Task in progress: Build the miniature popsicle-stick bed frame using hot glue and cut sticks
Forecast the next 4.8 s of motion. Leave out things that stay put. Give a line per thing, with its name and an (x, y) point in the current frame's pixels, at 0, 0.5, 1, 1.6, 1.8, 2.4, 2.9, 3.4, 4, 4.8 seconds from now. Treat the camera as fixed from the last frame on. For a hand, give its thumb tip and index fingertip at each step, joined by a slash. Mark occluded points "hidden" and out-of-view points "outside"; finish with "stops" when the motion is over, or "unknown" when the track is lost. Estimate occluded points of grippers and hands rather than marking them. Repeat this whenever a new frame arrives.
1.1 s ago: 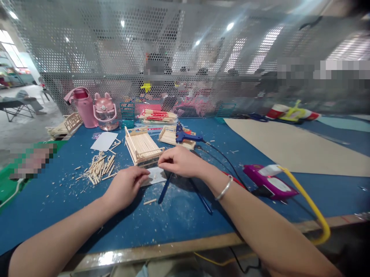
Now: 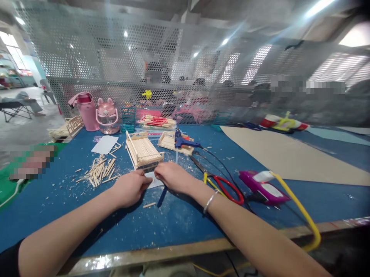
right hand: (158, 176)/(158, 180) (159, 174)/(160, 178) (170, 180)/(170, 185) (162, 178)/(162, 182) (160, 176)/(160, 179) (162, 177)/(162, 180) (164, 175)/(163, 180) (160, 175)/(160, 178) stops

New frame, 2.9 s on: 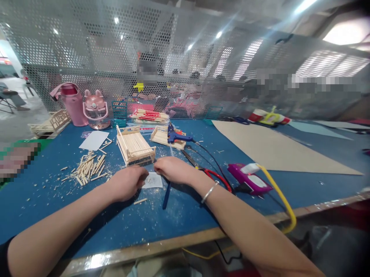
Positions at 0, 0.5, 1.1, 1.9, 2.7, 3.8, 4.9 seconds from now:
scissors with red and yellow handles: (206, 173) (206, 173) (206, 173) (206, 173) (206, 173) (202, 175) (153, 177)
left hand: (141, 180)/(147, 178) (142, 180)/(146, 183) (142, 182)/(147, 182) (142, 181)/(145, 184) (148, 174)/(149, 175) (149, 170)/(145, 171) (141, 161)/(140, 162)
right hand: (155, 170)/(155, 174) (151, 170)/(151, 173) (153, 171)/(153, 174) (151, 171)/(151, 174) (146, 166)/(147, 169) (204, 180)/(207, 176) (141, 185)/(144, 166)

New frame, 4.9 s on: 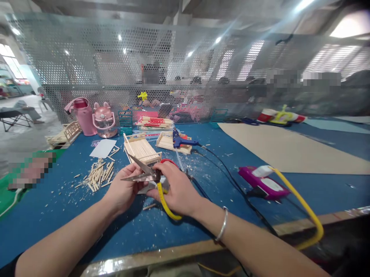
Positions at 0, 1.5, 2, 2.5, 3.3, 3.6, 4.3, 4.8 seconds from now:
scissors with red and yellow handles: (160, 182) (161, 180) (167, 174) (170, 172) (167, 174) (171, 171) (162, 178) (162, 181)
short cut wooden stick: hidden hidden (148, 171) (154, 174) (150, 181) (154, 176) hidden hidden
left hand: (148, 167)/(147, 168) (151, 172)/(149, 171) (149, 168)/(148, 172) (154, 177)/(156, 175) (152, 185)/(154, 184) (154, 182)/(159, 177) (149, 173)/(144, 178) (147, 175)/(146, 180)
right hand: (149, 191)/(152, 172) (149, 184)/(152, 170) (153, 175)/(155, 169) (153, 173)/(157, 165) (148, 183)/(155, 168) (154, 175)/(158, 164) (148, 189)/(149, 165) (148, 188)/(150, 169)

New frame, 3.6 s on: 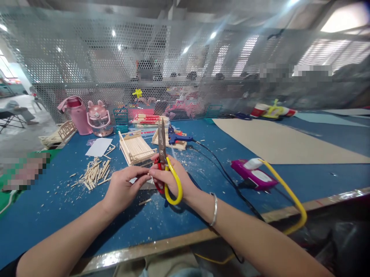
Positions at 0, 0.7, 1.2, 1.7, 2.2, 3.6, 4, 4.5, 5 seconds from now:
scissors with red and yellow handles: (164, 166) (157, 174) (157, 176) (155, 177) (156, 178) (164, 170) stops
left hand: (149, 177)/(153, 173) (143, 169)/(139, 175) (142, 172)/(141, 176) (141, 170)/(144, 173) (141, 172)/(143, 179) (148, 175)/(151, 175) (149, 175)/(152, 173) (148, 173)/(149, 173) (148, 178)/(147, 170)
right hand: (149, 171)/(152, 161) (143, 185)/(144, 161) (143, 184)/(145, 165) (139, 190)/(144, 164) (141, 196)/(146, 166) (148, 172)/(152, 163) stops

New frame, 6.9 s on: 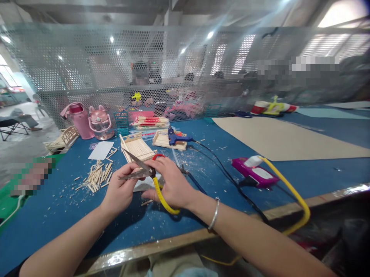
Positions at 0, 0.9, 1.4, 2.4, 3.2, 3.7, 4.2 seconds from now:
scissors with red and yellow handles: (155, 177) (154, 178) (154, 177) (156, 180) (231, 193) (208, 179) (208, 179)
short cut wooden stick: hidden hidden hidden hidden hidden (145, 171) (136, 158)
left hand: (142, 170)/(143, 177) (144, 171)/(144, 177) (142, 170)/(144, 176) (143, 171)/(145, 178) (151, 176)/(150, 188) (144, 169)/(141, 183) (123, 159)/(125, 161)
right hand: (141, 199)/(143, 165) (139, 201)/(142, 166) (139, 202)/(142, 165) (144, 194)/(146, 173) (230, 192)/(223, 180) (147, 173)/(146, 173) (138, 161)/(139, 164)

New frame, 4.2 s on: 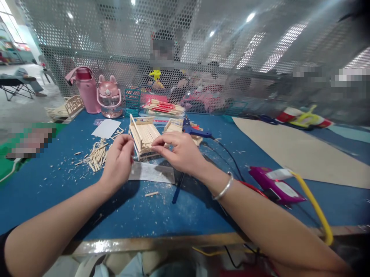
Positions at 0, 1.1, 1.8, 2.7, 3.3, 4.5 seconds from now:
miniature wooden stick bed frame: (147, 138) (161, 137) (157, 136) (162, 139) (160, 140) (158, 143)
short cut wooden stick: (149, 145) hidden (151, 150) (152, 148) (155, 145) (156, 150)
right hand: (151, 148)/(151, 152) (168, 144)/(168, 145) (157, 149)/(154, 149) (156, 151)/(153, 151) (157, 153)/(152, 149) (158, 153)/(155, 148)

